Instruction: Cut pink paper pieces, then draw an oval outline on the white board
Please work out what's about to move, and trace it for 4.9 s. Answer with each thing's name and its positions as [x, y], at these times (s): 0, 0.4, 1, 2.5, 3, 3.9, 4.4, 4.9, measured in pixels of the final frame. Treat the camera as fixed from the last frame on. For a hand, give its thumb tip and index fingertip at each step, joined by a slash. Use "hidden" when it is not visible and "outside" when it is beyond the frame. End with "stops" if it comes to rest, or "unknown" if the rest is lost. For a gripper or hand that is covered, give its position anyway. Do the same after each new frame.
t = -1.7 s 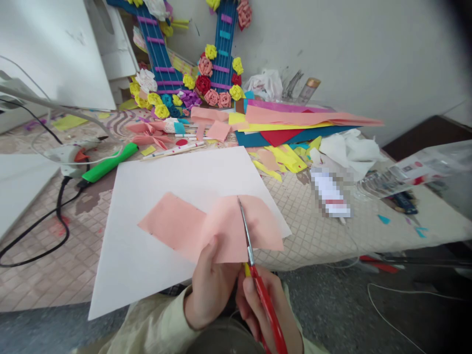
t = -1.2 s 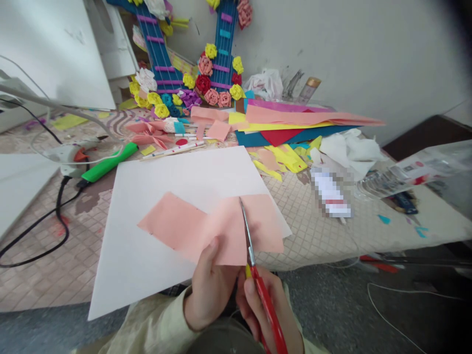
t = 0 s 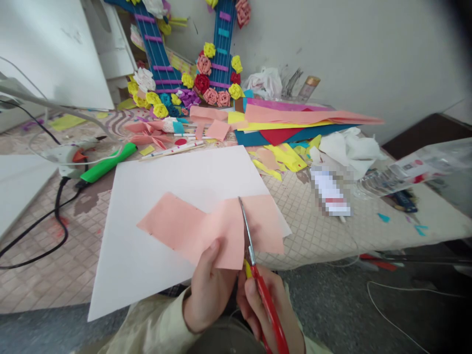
red and yellow scissors: [255, 273] [254, 272] [254, 266] [326, 255] [313, 201] [282, 142] [262, 217] [286, 195]
long pink paper strip: [210, 231] [209, 230] [208, 228] hidden [197, 239] [187, 232] [191, 231] [207, 209]
small pink paper piece: hidden hidden hidden [247, 203] [272, 226] [265, 157] stops
right hand: [245, 274]/[243, 296] [243, 271]/[243, 294] [242, 268]/[242, 294] [347, 260]/[308, 265] [277, 214]/[291, 206] [277, 141]/[278, 143] [232, 234]/[252, 223] [258, 202]/[267, 209]

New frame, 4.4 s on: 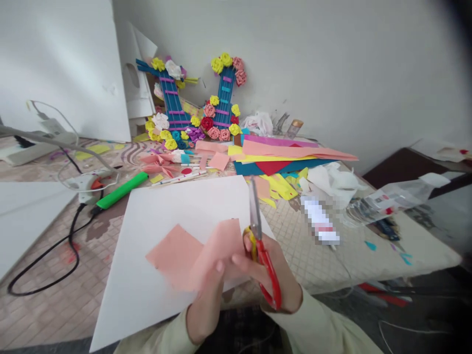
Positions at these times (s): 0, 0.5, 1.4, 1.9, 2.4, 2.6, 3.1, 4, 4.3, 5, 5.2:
red and yellow scissors: [260, 246] [278, 227] [244, 307] [238, 296] [237, 294] [236, 293] [237, 295] stops
long pink paper strip: [199, 258] [214, 237] [209, 225] [211, 227] [210, 230] stops
left hand: [221, 261]/[237, 251] [197, 236]/[214, 218] [190, 226]/[197, 202] [193, 229]/[212, 210] [194, 230]/[218, 217] [194, 231]/[219, 219] [196, 234]/[214, 217] [194, 234]/[217, 217] [195, 234]/[208, 212] [196, 235]/[213, 218] [196, 235]/[214, 218]
right hand: [234, 260]/[251, 251] [256, 232]/[263, 238] [237, 298]/[232, 330] [229, 322]/[224, 317] [227, 323]/[223, 317] [228, 321]/[224, 318] [229, 320]/[222, 318] [227, 326]/[225, 323] [228, 324]/[227, 323] [229, 320]/[229, 325] [230, 319]/[229, 323]

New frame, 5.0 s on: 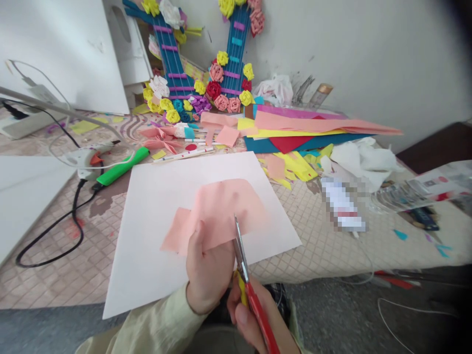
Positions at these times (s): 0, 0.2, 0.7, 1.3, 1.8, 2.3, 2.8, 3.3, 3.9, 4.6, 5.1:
long pink paper strip: [218, 214] [218, 214] [218, 213] [217, 214] [217, 213] [216, 213] [216, 214] [218, 224] stops
left hand: [199, 217]/[219, 198] [199, 217]/[220, 199] [199, 217]/[217, 198] [200, 216]/[217, 197] [200, 216]/[220, 197] [199, 215]/[220, 199] [200, 216]/[223, 200] [206, 223]/[233, 206] [206, 224]/[233, 205] [208, 225]/[230, 203] [208, 224]/[228, 203]
right hand: [236, 310]/[236, 310] [238, 310]/[236, 309] [238, 306]/[236, 306] [240, 300]/[236, 317] [238, 296]/[237, 308] [238, 294]/[238, 308] [239, 295]/[235, 306] [244, 305]/[233, 302] [244, 303]/[236, 319] [242, 298]/[238, 319] [243, 295]/[239, 317]

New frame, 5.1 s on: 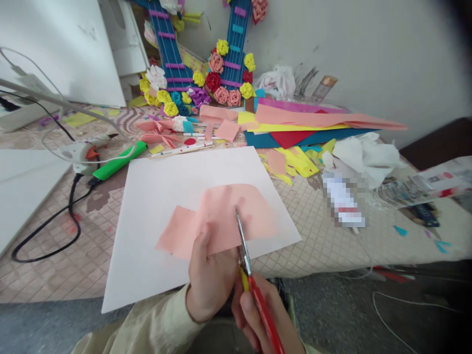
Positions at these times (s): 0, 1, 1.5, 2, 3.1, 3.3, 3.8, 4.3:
long pink paper strip: [217, 220] [219, 224] [220, 228] [219, 228] [220, 227] [220, 227] [220, 230] hidden
left hand: [207, 220]/[227, 199] [214, 224]/[240, 202] [217, 228]/[243, 207] [215, 229]/[235, 205] [218, 225]/[244, 204] [220, 225]/[247, 206] [222, 228]/[248, 211] unknown
right hand: [242, 291]/[238, 312] [245, 297]/[239, 316] [245, 296]/[237, 312] [245, 291]/[239, 315] [244, 283]/[239, 299] [245, 285]/[239, 300] [247, 292]/[240, 313] [250, 297]/[243, 316]

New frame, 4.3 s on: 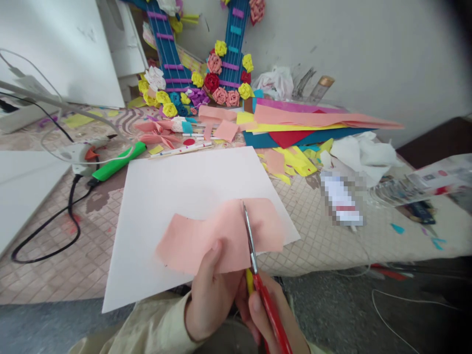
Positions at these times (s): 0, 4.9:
red and yellow scissors: [257, 276] [283, 271]
right hand: [249, 294]/[243, 313] [288, 288]/[271, 295]

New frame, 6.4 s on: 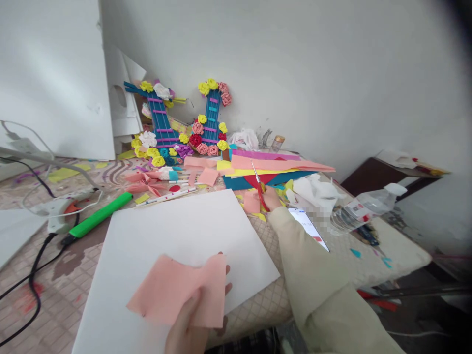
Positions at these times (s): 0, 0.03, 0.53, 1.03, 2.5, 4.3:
red and yellow scissors: [260, 189] [260, 189] [271, 187] [256, 264] [233, 342] [229, 328]
long pink paper strip: [181, 292] [181, 292] [178, 288] [195, 277] [191, 254] [206, 255]
left hand: [197, 281]/[210, 264] [198, 282]/[210, 264] [192, 275]/[207, 255] [214, 276]/[231, 262] [177, 257]/[189, 230] [190, 261]/[212, 245]
right hand: [256, 190]/[257, 189] [256, 190]/[257, 189] [261, 188]/[264, 191] [228, 280]/[243, 272] [225, 349]/outside outside/[207, 353]

